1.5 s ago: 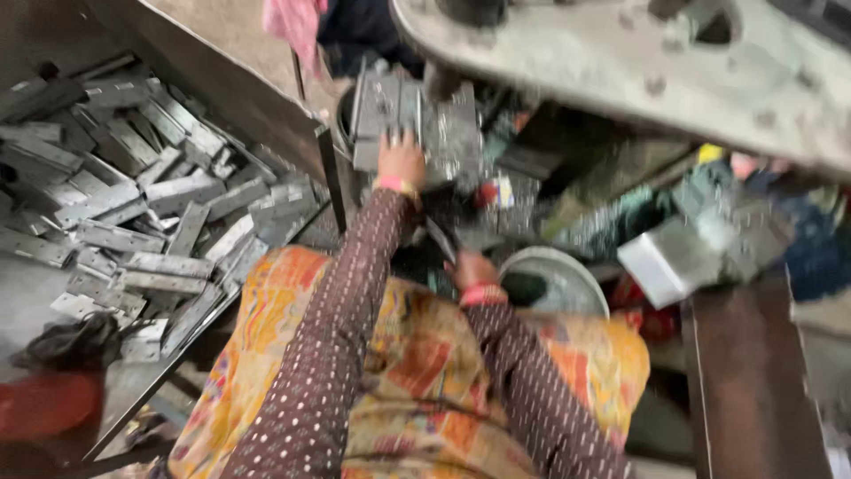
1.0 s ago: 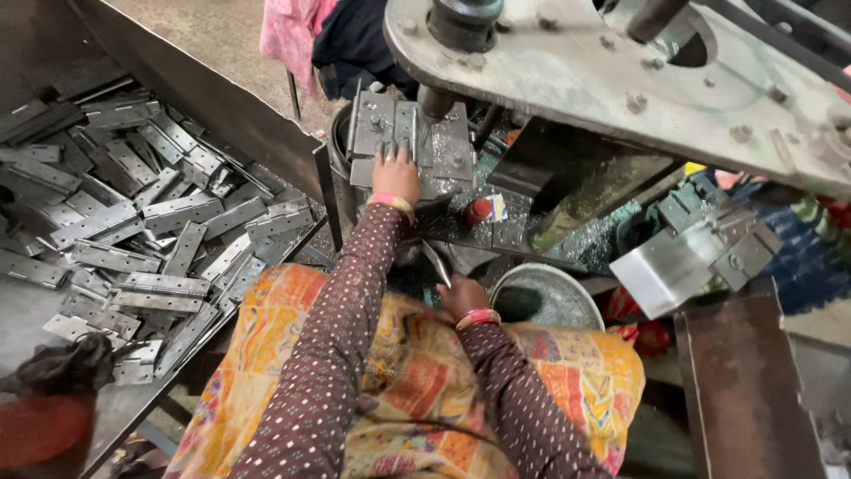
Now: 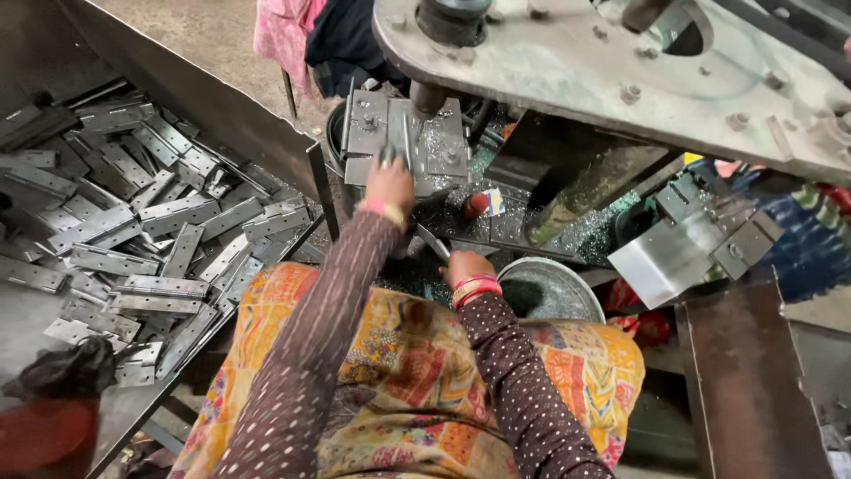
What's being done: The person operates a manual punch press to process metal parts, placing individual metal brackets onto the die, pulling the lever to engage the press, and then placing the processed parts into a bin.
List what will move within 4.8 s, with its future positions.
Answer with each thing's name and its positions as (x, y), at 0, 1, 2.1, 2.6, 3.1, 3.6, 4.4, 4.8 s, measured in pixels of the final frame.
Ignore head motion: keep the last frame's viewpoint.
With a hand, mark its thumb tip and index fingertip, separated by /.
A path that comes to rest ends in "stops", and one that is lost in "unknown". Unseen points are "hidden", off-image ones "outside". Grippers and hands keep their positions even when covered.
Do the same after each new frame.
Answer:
bent metal press lever: (429, 239) (431, 237) (430, 245) (431, 254) (432, 246) (429, 240) (439, 257) (438, 250)
steel hinge with holes: (400, 140) (384, 157) (407, 145) (400, 129) (403, 122) (401, 127) (406, 117) (340, 194)
left hand: (405, 188)/(402, 185) (391, 177)/(366, 153) (406, 187)/(402, 174) (414, 171)/(405, 162) (410, 162)/(406, 153) (404, 169)/(403, 164) (406, 154)/(403, 150) (343, 207)/(341, 186)

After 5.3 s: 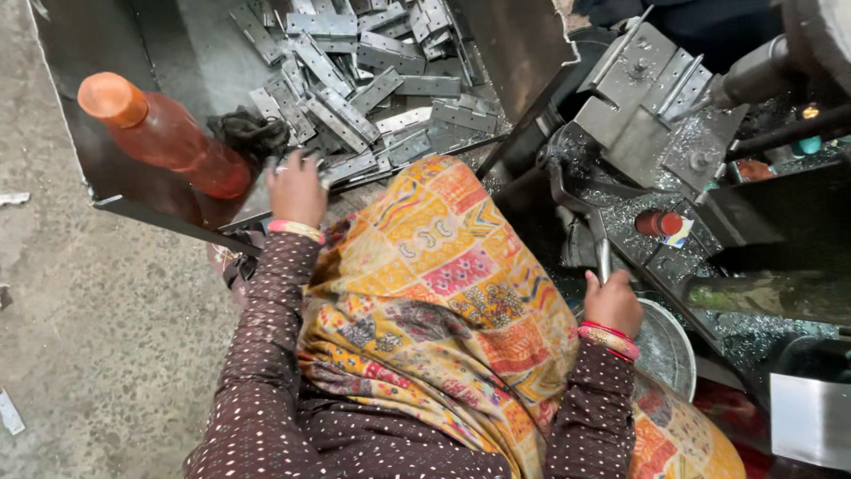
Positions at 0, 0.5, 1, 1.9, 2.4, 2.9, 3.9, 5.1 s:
steel hinge with holes: (348, 113) (348, 113) (340, 119) (606, 115) (611, 126) (640, 128) (652, 129) (660, 114)
left hand: (319, 181)/(315, 155) (337, 148)/(340, 125) (337, 128)/(360, 119) (599, 138)/(623, 117) (615, 170)/(610, 125) (619, 168)/(636, 139) (634, 162)/(639, 147) (635, 158)/(640, 145)

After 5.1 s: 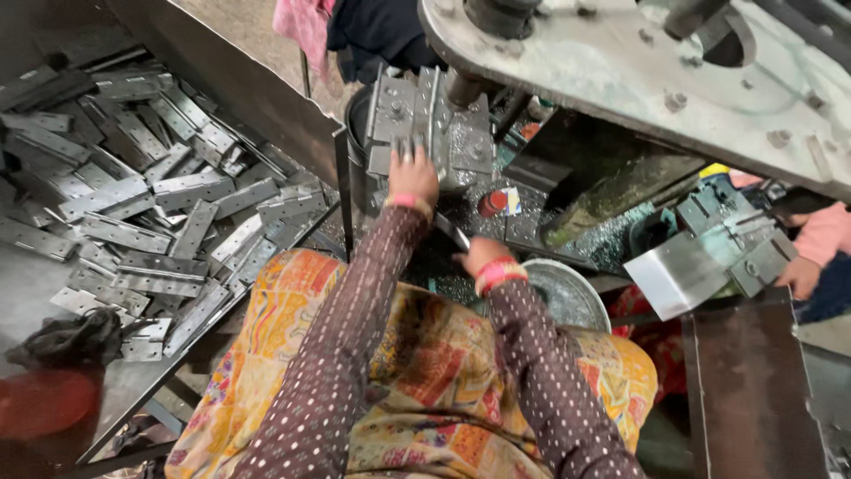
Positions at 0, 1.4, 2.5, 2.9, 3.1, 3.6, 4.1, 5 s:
bent metal press lever: (448, 229) (449, 246) (442, 237) (445, 235) (444, 229) (439, 239) (444, 248) (443, 230)
steel hinge with holes: (425, 128) (425, 102) (429, 133) (405, 149) (429, 165) (424, 147) (423, 141) (423, 127)
left hand: (428, 169)/(426, 157) (426, 137)/(424, 134) (432, 156)/(432, 148) (414, 175)/(388, 152) (432, 191)/(423, 165) (426, 175)/(417, 157) (423, 177)/(415, 160) (424, 163)/(418, 147)
right hand: (455, 262)/(474, 258) (451, 277)/(468, 275) (453, 264)/(469, 261) (451, 266)/(466, 261) (450, 258)/(467, 253) (445, 269)/(462, 264) (443, 275)/(458, 274) (448, 256)/(467, 251)

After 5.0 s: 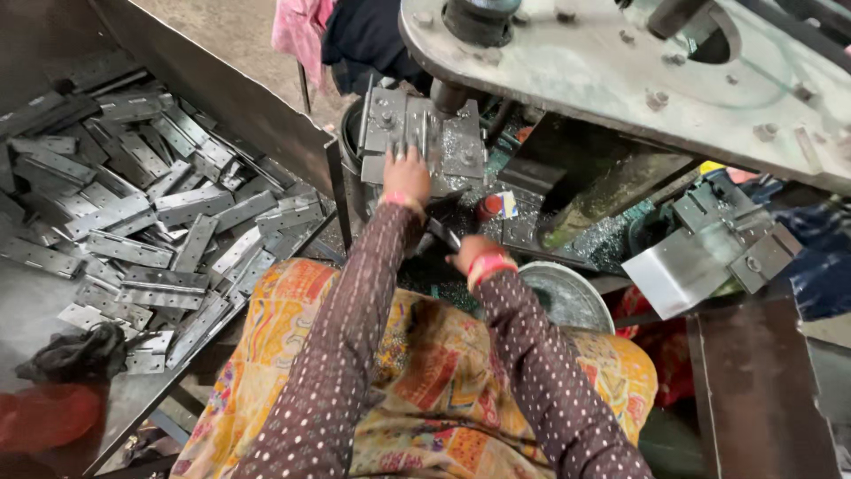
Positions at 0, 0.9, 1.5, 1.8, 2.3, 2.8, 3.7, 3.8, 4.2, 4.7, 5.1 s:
bent metal press lever: (443, 234) (446, 259) (444, 241) (447, 240) (443, 245) (448, 243) (441, 245) (441, 247) (440, 234) (442, 254) (444, 249)
steel hinge with holes: (419, 134) (409, 125) (292, 206) hidden hidden hidden hidden hidden hidden hidden hidden
steel hinge with holes: (289, 214) hidden hidden (278, 205) (261, 175) (418, 156) (431, 155) (432, 156) (430, 153) (430, 153) (423, 132)
left hand: (421, 169)/(415, 153) (419, 158)/(417, 147) (294, 223)/(290, 201) (300, 198)/(300, 194) (255, 197)/(244, 168) (401, 183)/(395, 164) (431, 193)/(419, 175) (430, 193)/(419, 178) (429, 195)/(420, 181) (428, 186)/(419, 175) (424, 165)/(416, 157)
right hand: (448, 260)/(467, 255) (443, 275)/(459, 272) (461, 276)/(464, 270) (460, 269)/(460, 264) (455, 275)/(455, 273) (451, 268)/(454, 262) (446, 273)/(460, 268) (446, 278)/(462, 268) (444, 260)/(464, 250) (447, 286)/(461, 285) (448, 277)/(463, 275)

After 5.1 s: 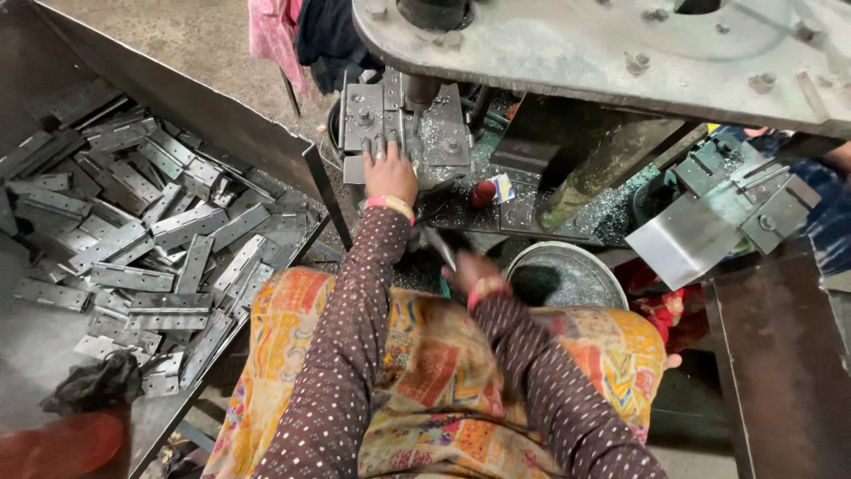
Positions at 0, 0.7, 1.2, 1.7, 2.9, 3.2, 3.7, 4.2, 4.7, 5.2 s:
steel hinge with holes: (398, 132) (397, 120) (397, 114) (400, 128) (396, 170) (406, 157) (401, 148) (399, 144) (400, 125) (394, 124)
left hand: (406, 163)/(398, 156) (404, 159)/(401, 150) (400, 150)/(400, 146) (405, 171)/(401, 161) (406, 208)/(393, 188) (409, 191)/(402, 176) (404, 176)/(395, 160) (403, 180)/(398, 164) (405, 172)/(403, 164) (408, 161)/(405, 153)
right hand: (444, 274)/(460, 269) (441, 278)/(457, 274) (446, 267)/(458, 257) (442, 255)/(467, 234) (438, 254)/(455, 245) (439, 264)/(457, 257) (439, 259)/(457, 256) (438, 269)/(456, 264) (442, 273)/(459, 270) (446, 279)/(462, 278)

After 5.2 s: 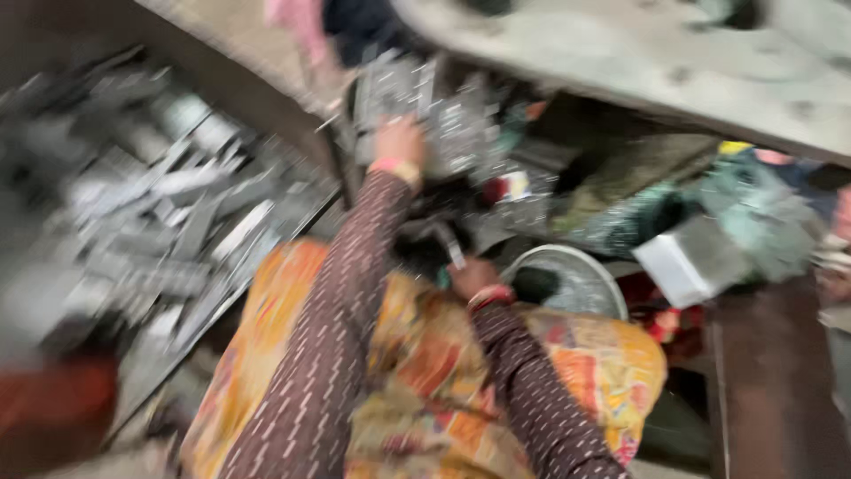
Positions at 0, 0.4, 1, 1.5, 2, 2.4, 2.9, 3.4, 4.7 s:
bent metal press lever: (447, 241) (448, 216) (451, 211) (466, 217) (453, 223) (453, 223) (455, 229) (448, 239) (453, 225)
steel hinge with holes: (412, 104) (225, 212) hidden hidden hidden hidden hidden hidden hidden
steel hinge with holes: (164, 264) (164, 264) (167, 267) (185, 272) (310, 132) (405, 141) (424, 132) (426, 125) (424, 106)
left hand: (423, 143)/(420, 135) (253, 210)/(240, 190) (176, 293)/(170, 276) (179, 277)/(182, 276) (320, 147)/(317, 136) (410, 172)/(396, 134) (435, 168)/(423, 152) (429, 161)/(426, 154) (428, 150)/(421, 140)
right hand: (447, 266)/(462, 267) (482, 235)/(471, 237) (484, 230)/(476, 223) (494, 234)/(483, 225) (479, 240)/(470, 232) (468, 248)/(464, 236) (461, 257)/(472, 238) (454, 266)/(468, 256) (458, 252)/(474, 245)

